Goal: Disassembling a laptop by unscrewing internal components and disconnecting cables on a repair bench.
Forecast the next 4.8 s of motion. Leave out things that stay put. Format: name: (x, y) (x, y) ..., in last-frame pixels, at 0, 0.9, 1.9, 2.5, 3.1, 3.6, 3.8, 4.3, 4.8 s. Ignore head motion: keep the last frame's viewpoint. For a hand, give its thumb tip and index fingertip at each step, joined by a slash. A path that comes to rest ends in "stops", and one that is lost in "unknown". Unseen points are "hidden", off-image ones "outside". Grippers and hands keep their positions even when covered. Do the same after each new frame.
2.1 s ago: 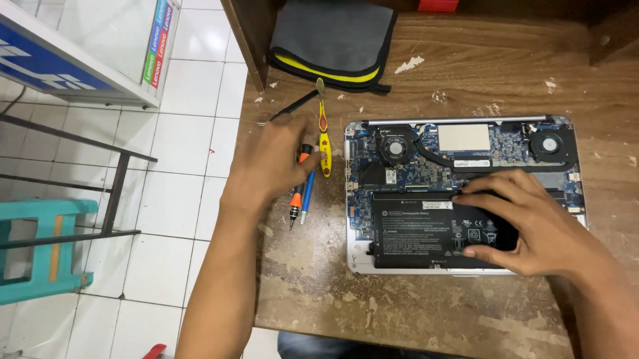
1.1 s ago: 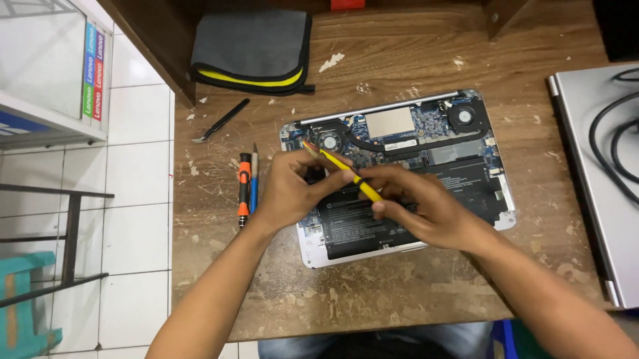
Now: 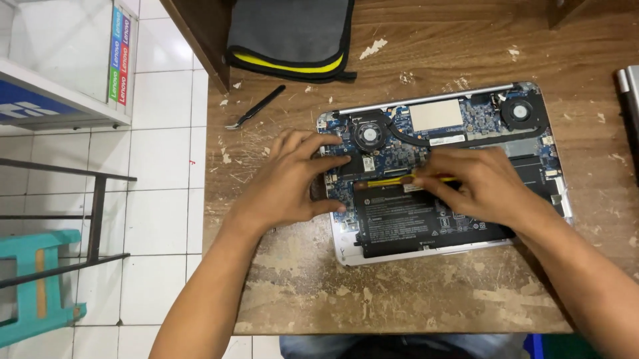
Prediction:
yellow toothbrush: (407, 181) (400, 219) (402, 214) (391, 214) (388, 215) (399, 219) (403, 216) (403, 217) (405, 221)
left hand: (344, 214)/(349, 160) (350, 185)/(347, 164) (366, 176)/(361, 167) (361, 199)/(365, 173) (358, 212)/(366, 175) (357, 211)/(367, 175) (357, 210)/(367, 174) (356, 210)/(367, 175) (357, 199)/(364, 174)
right hand: (416, 183)/(421, 182) (406, 221)/(417, 225) (407, 211)/(419, 214) (406, 213)/(404, 209) (402, 216)/(406, 215) (415, 221)/(418, 221) (421, 217)/(419, 216) (417, 218)/(417, 214) (417, 222)/(426, 225)

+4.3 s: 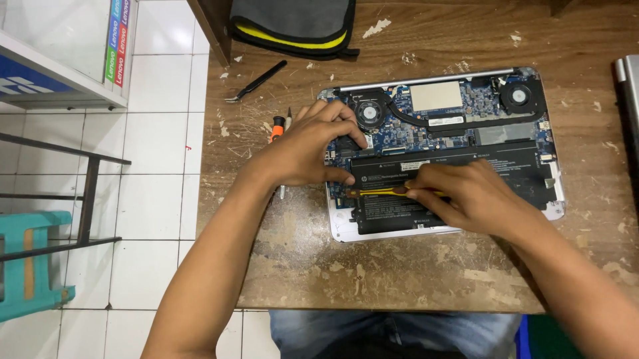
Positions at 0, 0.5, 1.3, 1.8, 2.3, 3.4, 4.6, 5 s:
yellow toothbrush: (397, 191) (399, 195) (403, 193) (422, 151) (435, 147) (471, 161) (481, 213) (469, 160)
left hand: (352, 186)/(364, 151) (353, 175)/(361, 150) (349, 156)/(363, 150) (354, 146)/(364, 148) (369, 146)/(363, 141) (368, 144)/(359, 139) (385, 148)/(375, 146) (390, 150)/(387, 147)
right hand: (411, 194)/(412, 191) (411, 197)/(420, 201) (416, 195)/(420, 201) (444, 154)/(421, 146) (457, 146)/(434, 141) (477, 165)/(475, 163) (485, 219)/(487, 216) (472, 167)/(485, 165)

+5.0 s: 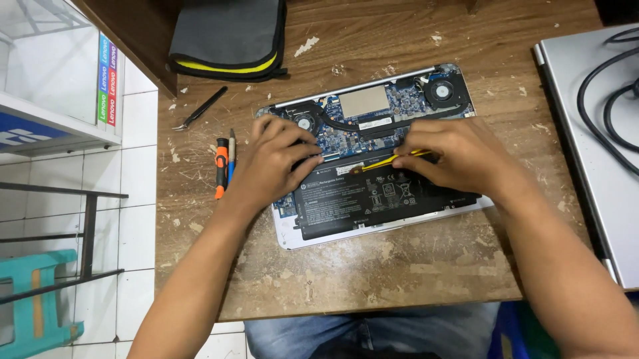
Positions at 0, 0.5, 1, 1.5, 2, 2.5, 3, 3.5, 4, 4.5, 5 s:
yellow toothbrush: (394, 159) (394, 151) (395, 154) (388, 152) (366, 148) (363, 150) (363, 150) (372, 149) (380, 138) (373, 145) (359, 151)
left hand: (320, 158)/(317, 155) (315, 158)/(306, 168) (327, 160)/(321, 174) (317, 152)/(317, 156) (299, 157)/(314, 152) (309, 158)/(317, 153) (307, 158)/(315, 154) (305, 158)/(316, 155) (308, 159)/(318, 150) stops
right hand: (398, 165)/(409, 162) (392, 155)/(402, 151) (391, 160)/(403, 154) (391, 153)/(394, 152) (367, 149)/(375, 150) (365, 150)/(373, 152) (365, 149)/(373, 152) (374, 149)/(381, 150) (382, 141)/(390, 133) (374, 145)/(381, 148) (357, 152)/(363, 152)

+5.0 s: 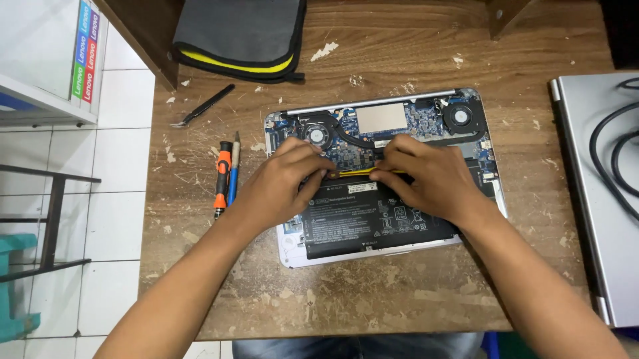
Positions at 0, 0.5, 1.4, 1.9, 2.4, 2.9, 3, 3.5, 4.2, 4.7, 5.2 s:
yellow toothbrush: (375, 171) (404, 166) (424, 156) (419, 165) (416, 155) (446, 153) (448, 152) (460, 154) (458, 148) (452, 157) (468, 179)
left hand: (326, 174)/(332, 169) (325, 176)/(330, 172) (319, 177)/(335, 166) (322, 178)/(337, 167) (323, 179)/(336, 169) (325, 181)/(337, 170) (324, 180)/(336, 170) (326, 178)/(338, 169) (328, 179)/(338, 168) (329, 178)/(340, 168) (359, 198)/(361, 179)
right hand: (374, 171)/(380, 172) (404, 166)/(410, 166) (426, 155)/(440, 157) (415, 167)/(422, 161) (415, 153)/(423, 151) (450, 154)/(457, 151) (451, 154)/(457, 152) (459, 156)/(478, 161) (457, 153)/(490, 151) (451, 164)/(467, 161) (467, 178)/(485, 180)

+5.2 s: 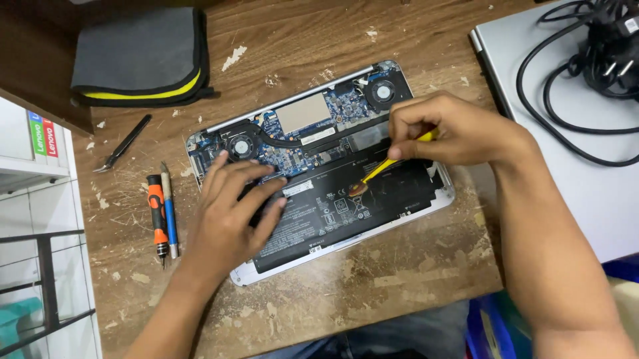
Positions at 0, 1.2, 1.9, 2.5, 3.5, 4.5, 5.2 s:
yellow toothbrush: (392, 160) (447, 129) (439, 129) (429, 145) (420, 144) (376, 159) (373, 151)
open laptop with exposed motherboard and battery: (318, 171) (318, 171) (318, 171) (307, 192) stops
left hand: (288, 204)/(283, 185) (379, 241)/(362, 152) (381, 244)/(359, 148) (360, 270)/(350, 172) (367, 267)/(348, 174) (371, 270)/(321, 178) (369, 271)/(317, 181)
right hand: (391, 159)/(409, 157) (446, 127)/(449, 138) (440, 130)/(441, 135) (422, 146)/(458, 139) (418, 144)/(451, 144) (371, 160)/(394, 158) (375, 152)/(398, 149)

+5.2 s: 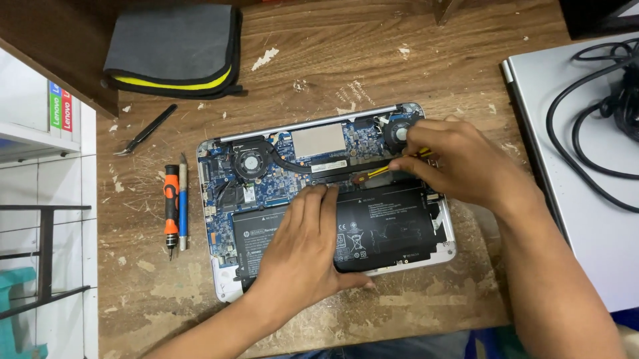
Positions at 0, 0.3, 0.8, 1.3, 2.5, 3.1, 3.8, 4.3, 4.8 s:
yellow toothbrush: (392, 167) (392, 172) (386, 178) (378, 184) (373, 176) (372, 169) (380, 171) (364, 170) (356, 173)
left hand: (374, 287)/(332, 191) (372, 282)/(333, 195) (376, 282)/(329, 193) (373, 281)/(322, 194) (374, 283)/(320, 196) (374, 282)/(320, 196) (371, 283)/(319, 198) (370, 280)/(322, 195) (378, 277)/(326, 199)
right hand: (394, 168)/(418, 168) (390, 175)/(406, 173) (383, 180)/(406, 179) (377, 188)/(388, 183) (372, 182)/(385, 176) (371, 175)/(392, 168) (381, 170)/(403, 173) (364, 171)/(383, 168) (355, 175)/(375, 172)

